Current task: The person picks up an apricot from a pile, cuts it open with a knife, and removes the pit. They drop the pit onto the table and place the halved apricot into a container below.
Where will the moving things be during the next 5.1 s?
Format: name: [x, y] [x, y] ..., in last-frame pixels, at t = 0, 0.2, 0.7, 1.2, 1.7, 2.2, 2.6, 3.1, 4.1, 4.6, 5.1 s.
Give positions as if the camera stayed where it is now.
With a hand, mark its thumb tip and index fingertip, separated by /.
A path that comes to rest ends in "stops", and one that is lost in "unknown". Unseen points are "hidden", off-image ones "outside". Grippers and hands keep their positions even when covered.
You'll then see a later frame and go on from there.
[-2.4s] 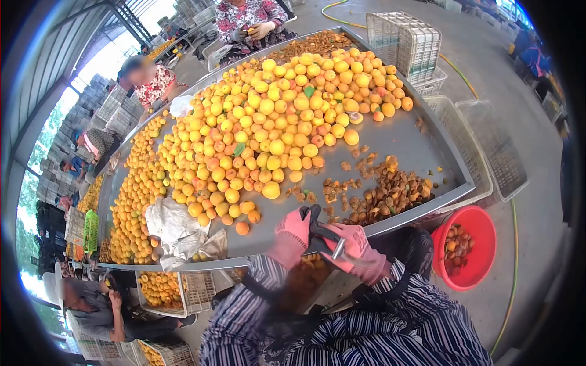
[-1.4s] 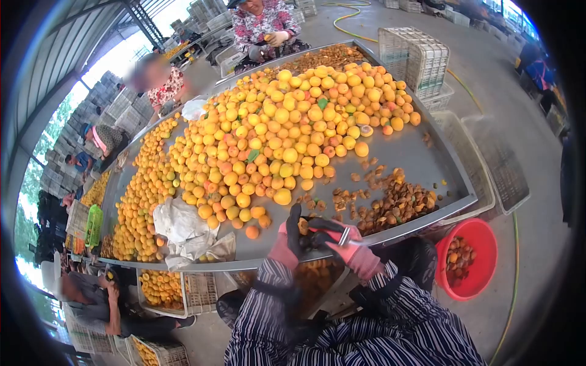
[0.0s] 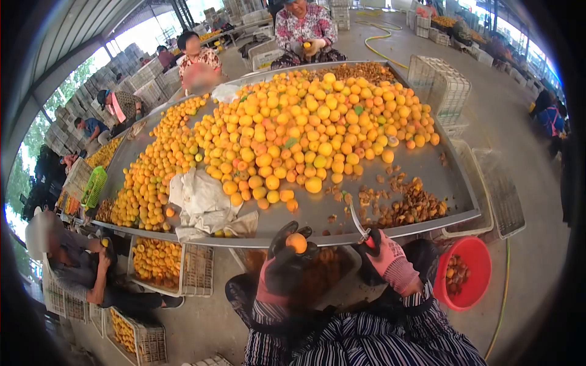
red-handled curved pitting knife: [362, 230] [351, 252] [328, 289] [323, 293] [323, 284] [323, 284] [322, 283] [324, 281] [326, 234] [330, 244] [324, 269]
small orange apricot: [296, 243] [307, 262] [301, 270] [298, 278] [303, 267] [299, 267] [293, 264] [302, 266] [325, 270] [309, 274] [294, 277]
left hand: [300, 251]/[296, 228] [310, 272]/[300, 242] [302, 280]/[300, 255] [299, 288]/[300, 263] [298, 268]/[308, 257] [297, 267]/[304, 252] [310, 270]/[311, 254] [291, 264]/[311, 256] [319, 268]/[324, 257] [325, 277]/[316, 268] [332, 303]/[331, 284]
right hand: [365, 252]/[373, 235] [357, 273]/[359, 258] [340, 301]/[329, 293] [329, 309]/[323, 293] [331, 301]/[323, 286] [332, 298]/[329, 282] [330, 295]/[326, 281] [326, 294]/[321, 279] [333, 251]/[338, 242] [331, 260]/[329, 252] [313, 283]/[314, 274]

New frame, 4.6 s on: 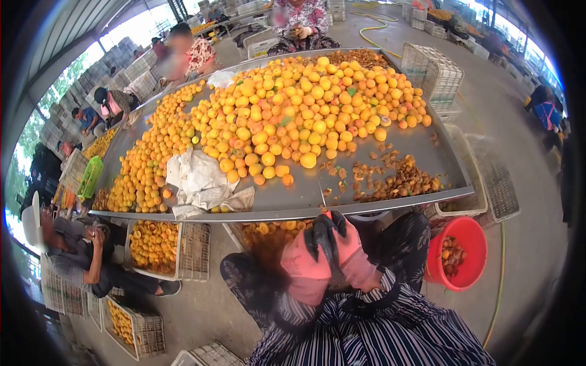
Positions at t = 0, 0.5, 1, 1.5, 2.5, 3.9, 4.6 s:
red-handled curved pitting knife: [326, 210] [320, 243] [309, 208] [342, 239] [361, 225] [371, 215] [387, 179]
small orange apricot: [306, 241] [290, 246] [276, 249] [276, 245] [297, 246] [306, 232] [327, 170]
left hand: [321, 240]/[313, 232] [330, 269]/[328, 247] [259, 239]/[278, 234] [271, 235]/[288, 228] [279, 230]/[304, 230] [318, 232]/[313, 213] [322, 154]/[338, 162]
right hand: [327, 226]/[325, 218] [310, 257]/[310, 248] [304, 220]/[307, 204] [329, 240]/[325, 224] [340, 234]/[333, 213] [351, 227]/[343, 216] [366, 184]/[363, 169]

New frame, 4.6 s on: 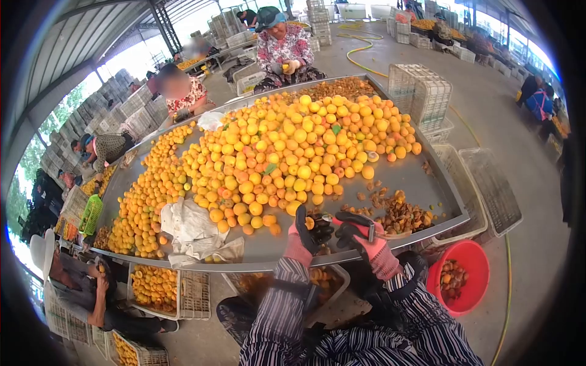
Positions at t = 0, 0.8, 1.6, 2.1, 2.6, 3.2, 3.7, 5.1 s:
red-handled curved pitting knife: [368, 231] [271, 225] [312, 268] [301, 300] [324, 262] [287, 313] [290, 308] [298, 298]
blushed orange apricot: [275, 229] [266, 219] [266, 291] [284, 304] [267, 300] [258, 302] [266, 302] [275, 287]
left hand: [302, 207]/[320, 213] [278, 285]/[275, 284] [259, 294]/[266, 276] [283, 308]/[281, 292] [261, 304]/[261, 286] [251, 310]/[254, 288] [262, 306]/[269, 289] [262, 285]/[277, 276]
right hand: [346, 238]/[343, 222] [271, 232]/[280, 216] [322, 290]/[320, 274] [312, 318]/[307, 304] [332, 286]/[330, 266] [301, 328]/[293, 316] [305, 320]/[296, 308] [302, 310]/[297, 297]

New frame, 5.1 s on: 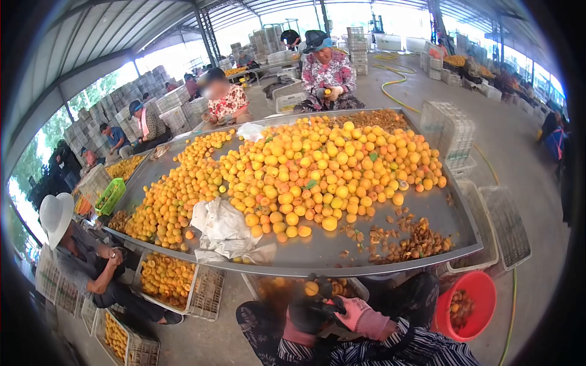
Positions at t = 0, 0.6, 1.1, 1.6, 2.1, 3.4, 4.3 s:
red-handled curved pitting knife: [330, 301] [325, 299] [319, 302] [331, 317] [321, 267] [329, 274] [311, 281]
blushed orange apricot: [311, 288] [306, 289] [302, 290] [304, 288] hidden [333, 295] hidden
left hand: [299, 285]/[314, 278] [298, 288]/[308, 279] [293, 286]/[305, 284] [296, 286]/[308, 281] [321, 283]/[320, 273] [338, 312]/[337, 292] [312, 303]/[315, 299]
right hand: [332, 313]/[328, 301] [331, 313]/[326, 301] [324, 317]/[323, 304] [323, 311]/[314, 305] [329, 281]/[332, 268] [342, 284]/[333, 283] [313, 293]/[317, 279]

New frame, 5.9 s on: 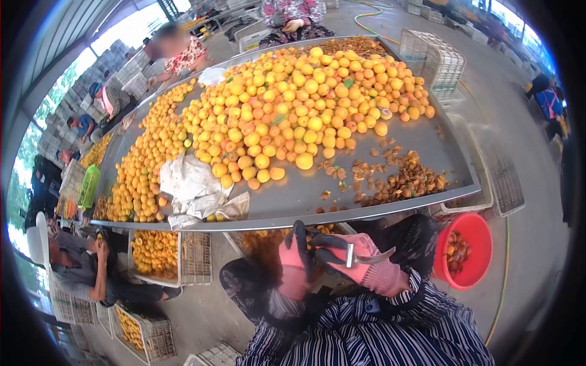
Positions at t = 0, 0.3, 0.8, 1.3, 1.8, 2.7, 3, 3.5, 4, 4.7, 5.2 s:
red-handled curved pitting knife: [351, 255] [375, 227] [391, 208] [385, 201] [374, 195] [384, 198] [382, 196] [388, 202] [320, 236] [297, 288] [295, 293]
blushed orange apricot: [309, 244] [318, 231] [338, 217] [344, 201] [343, 199] hidden hidden hidden hidden hidden hidden
large yellow apricot: [304, 161] [304, 161] [304, 161] [304, 161] [304, 161] [304, 161] [301, 166] [293, 178] [258, 246] [267, 280] [267, 284]
left hand: [320, 245]/[298, 224] [311, 218]/[318, 219] [347, 222]/[344, 203] [358, 201]/[350, 195] [332, 188]/[348, 189] [305, 183]/[293, 167] [308, 167]/[305, 150] [282, 177]/[296, 172] [240, 251]/[257, 228] [262, 294]/[268, 257] [259, 290]/[270, 261]
right hand: [325, 258]/[319, 244] [348, 245]/[340, 227] [368, 218]/[359, 210] [371, 197]/[355, 199] [375, 189]/[360, 188] [367, 195]/[369, 175] [367, 197]/[365, 181] [372, 209]/[378, 191] [332, 258]/[327, 238] [314, 300]/[302, 290] [312, 301]/[299, 291]

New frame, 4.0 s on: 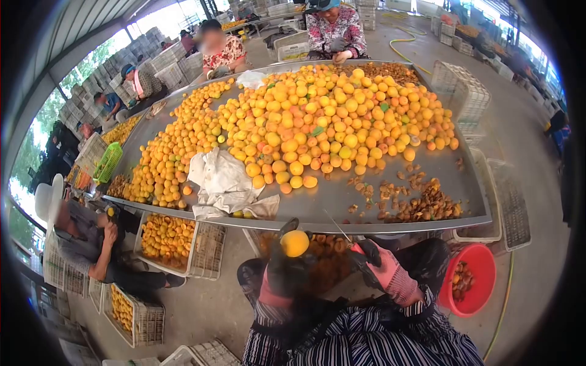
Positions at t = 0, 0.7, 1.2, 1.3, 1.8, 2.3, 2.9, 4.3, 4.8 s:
red-handled curved pitting knife: [351, 242] [327, 286] [323, 291] [322, 291] [318, 288] [324, 279] [314, 277] [339, 214] [351, 223]
large yellow apricot: [294, 243] [300, 275] [300, 280] [300, 279] [294, 279] [299, 268] [280, 249] [328, 251] hidden
left hand: [281, 244]/[296, 226] [299, 286]/[304, 254] [297, 283]/[307, 258] [297, 283]/[306, 258] [291, 284]/[299, 260] [288, 275]/[302, 252] [273, 248]/[287, 232] [327, 247]/[326, 233] [349, 274]/[343, 247]
right hand: [359, 264]/[357, 245] [342, 298]/[331, 289] [339, 301]/[328, 290] [338, 303]/[326, 292] [334, 302]/[321, 286] [338, 292]/[327, 282] [331, 289]/[320, 276] [336, 236]/[339, 224] [353, 251]/[340, 240]

